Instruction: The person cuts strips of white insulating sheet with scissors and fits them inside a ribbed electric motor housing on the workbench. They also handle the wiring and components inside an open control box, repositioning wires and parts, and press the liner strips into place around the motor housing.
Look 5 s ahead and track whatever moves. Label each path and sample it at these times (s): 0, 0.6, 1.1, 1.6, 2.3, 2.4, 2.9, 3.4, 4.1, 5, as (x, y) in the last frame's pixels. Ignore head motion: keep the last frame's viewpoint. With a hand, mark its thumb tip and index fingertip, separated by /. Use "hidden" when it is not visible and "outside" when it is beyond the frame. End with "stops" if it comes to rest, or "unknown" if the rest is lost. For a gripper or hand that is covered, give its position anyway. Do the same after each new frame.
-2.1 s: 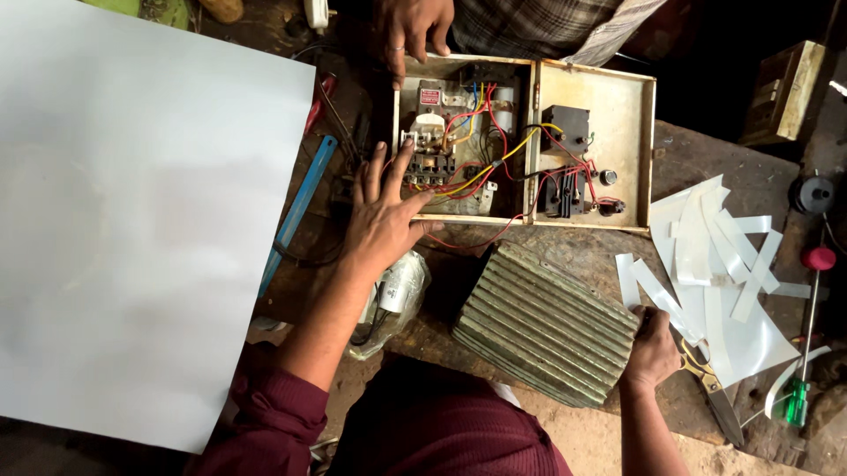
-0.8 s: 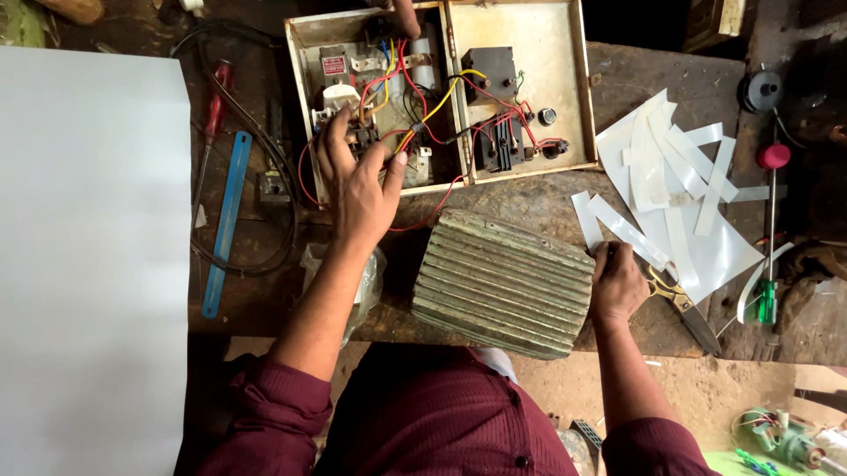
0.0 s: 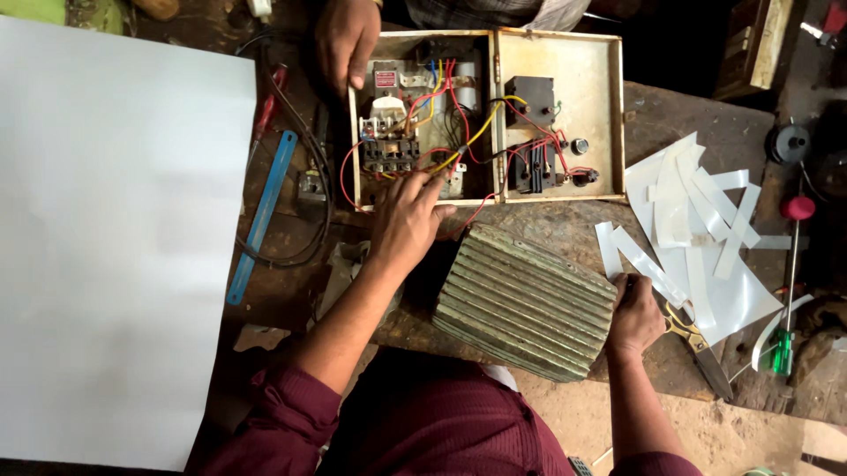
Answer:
left hand: (453, 208)/(442, 173) (449, 203)/(442, 179) (451, 209)/(442, 179) (420, 216)/(400, 172) (423, 215)/(398, 179) (425, 213)/(403, 177) (472, 151)/(499, 116) (478, 118)/(510, 97) (540, 118)/(549, 99) (445, 154)/(455, 125)

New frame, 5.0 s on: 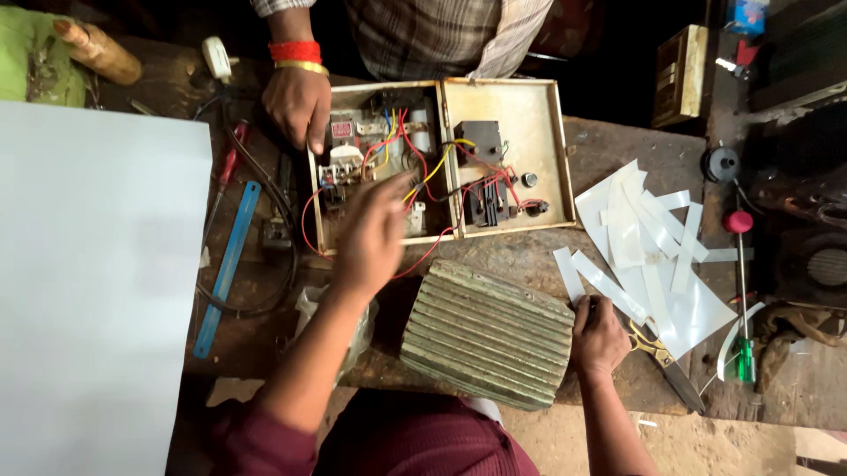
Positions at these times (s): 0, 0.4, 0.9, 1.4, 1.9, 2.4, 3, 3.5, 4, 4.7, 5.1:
white insulating strip: (569, 275) (569, 275) (569, 275) (597, 249) (495, 144) (516, 149) (384, 242) (368, 231) (389, 200) (401, 238) (404, 238)
left hand: (394, 204)/(401, 178) (280, 230)/(271, 229) (274, 223)/(255, 228) (284, 227)/(258, 217) stops
right hand: (584, 297)/(589, 302) (585, 299)/(592, 304) (586, 303)/(593, 308) (600, 278)/(607, 276) (504, 160)/(514, 152) (508, 152)/(514, 146) (420, 230)/(394, 207) (407, 217)/(386, 204) (419, 198)/(412, 183) (437, 249)/(406, 207) (438, 238)/(407, 199)

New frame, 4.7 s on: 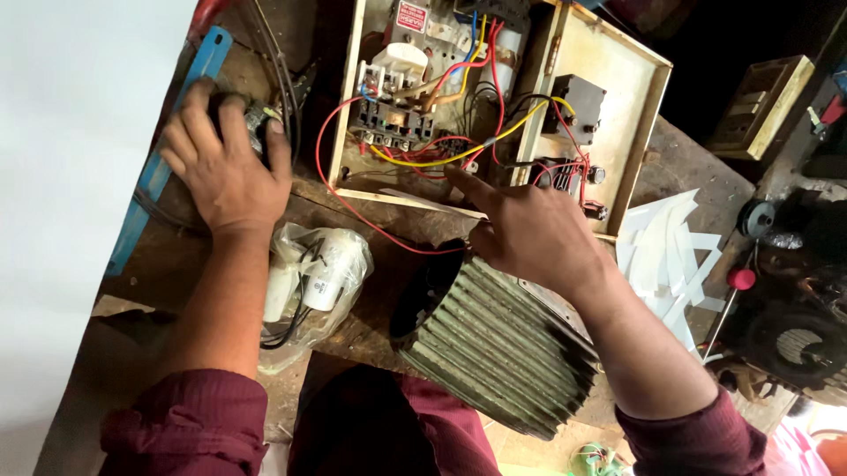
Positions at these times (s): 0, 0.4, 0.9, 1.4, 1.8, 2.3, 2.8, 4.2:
white insulating strip: (434, 202) (437, 203) (420, 193) (405, 201) (415, 216) (543, 169) outside (685, 422)
left hand: (268, 131)/(239, 109) (264, 132)/(238, 109) (266, 127)/(237, 107) (268, 129)/(237, 108) (269, 131)/(237, 110) (273, 117)/(235, 98) (265, 98)/(223, 70) outside
right hand: (480, 235)/(458, 166) (485, 221)/(462, 156) (472, 188)/(464, 175) (462, 205)/(448, 172) (470, 225)/(452, 178) (594, 160)/(596, 115) outside/(561, 1) (675, 401)/(699, 394)

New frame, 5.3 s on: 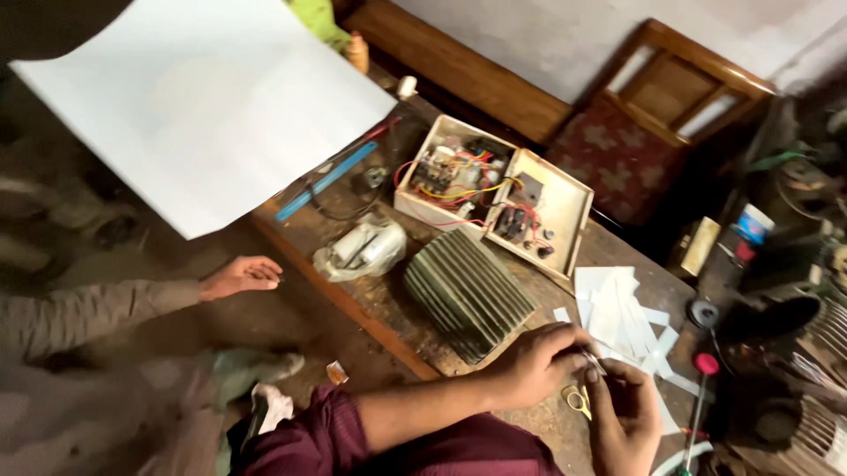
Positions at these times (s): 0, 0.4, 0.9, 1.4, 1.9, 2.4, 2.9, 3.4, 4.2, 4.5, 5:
white insulating strip: (593, 362) (531, 407) (554, 383) (582, 418) outside outside outside (531, 387) (530, 373) (523, 367) (568, 459)
brass-handled scissors: (585, 414) (585, 414) (585, 414) (585, 414) (585, 414) (585, 414) (585, 414) (575, 421) (552, 436) (591, 422) (634, 465)
left hand: (588, 366)/(587, 355) (568, 378)/(563, 369) (546, 391)/(555, 361) (569, 426)/(577, 411) (629, 471)/(630, 460) outside (647, 473)/(643, 460) (549, 436)/(565, 419) (547, 424)/(560, 407) (558, 422)/(568, 419) (575, 463)/(565, 450)
right hand: (597, 376)/(605, 369) (580, 399)/(584, 389) (566, 400)/(574, 389) (607, 430)/(613, 426) outside outside (638, 475)/(645, 470) (590, 432)/(603, 419) (563, 418)/(568, 408) (583, 405)/(589, 406) (608, 430)/(616, 421)

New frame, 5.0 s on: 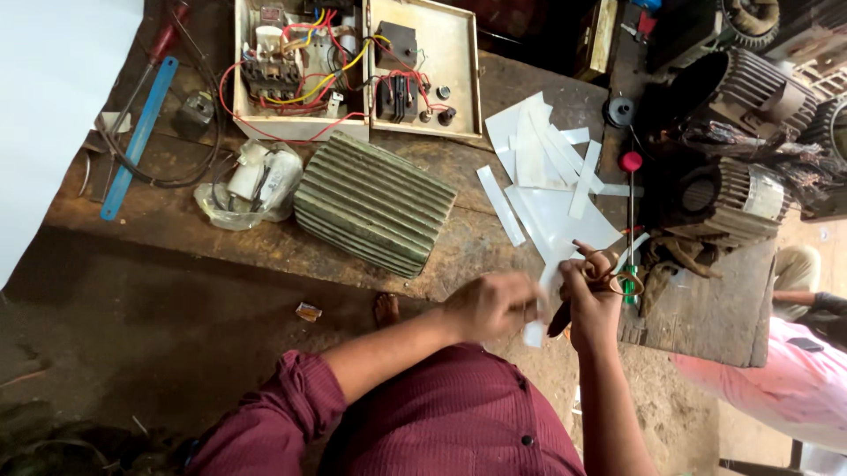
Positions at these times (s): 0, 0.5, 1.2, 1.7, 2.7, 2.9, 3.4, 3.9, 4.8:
white insulating strip: (537, 317) (548, 327) (478, 244) (474, 244) (469, 241) (464, 249) (532, 263) (486, 261) (449, 256)
brass-handled scissors: (592, 279) (592, 308) (529, 274) (517, 276) (539, 259) (533, 248) (555, 273) stops
left hand: (544, 319)/(532, 310) (553, 282)/(548, 281) (507, 288)/(511, 273) (500, 289)/(512, 265) (508, 283)/(517, 278) (520, 272)/(525, 267) (526, 255)/(527, 244) (431, 276)/(424, 263) (353, 326)/(338, 311)
right hand: (564, 269)/(568, 257) (561, 294)/(566, 289) (526, 271)/(536, 270) (517, 265)/(525, 263) (524, 258)/(536, 254) (533, 262)/(551, 248) (525, 275)/(542, 251) (478, 268)/(481, 252) (452, 265)/(454, 253)

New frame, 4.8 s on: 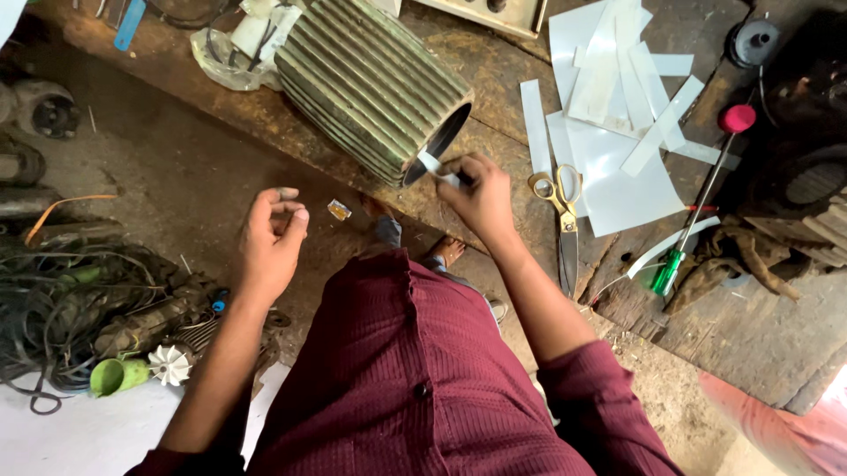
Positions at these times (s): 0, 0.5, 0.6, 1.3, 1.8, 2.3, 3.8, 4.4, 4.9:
white insulating strip: (663, 126) (663, 126) (663, 126) (663, 126) (663, 126) (663, 126) (426, 233) (449, 245) (444, 252)
left hand: (305, 212)/(296, 193) (309, 190)/(301, 173) (303, 178)/(295, 162) (262, 32)/(281, 18) (259, 49)/(285, 38) (287, 149)/(280, 130) (464, 249)/(471, 231) (446, 292)/(457, 271) (429, 273)/(451, 248)
right hand: (438, 179)/(443, 165) (433, 170)/(441, 165) (433, 175)/(442, 168) (421, 172)/(423, 158) (446, 206)/(439, 170) (614, 176)/(642, 159) (503, 311)/(520, 296) (464, 312)/(478, 308) (510, 321)/(527, 308)

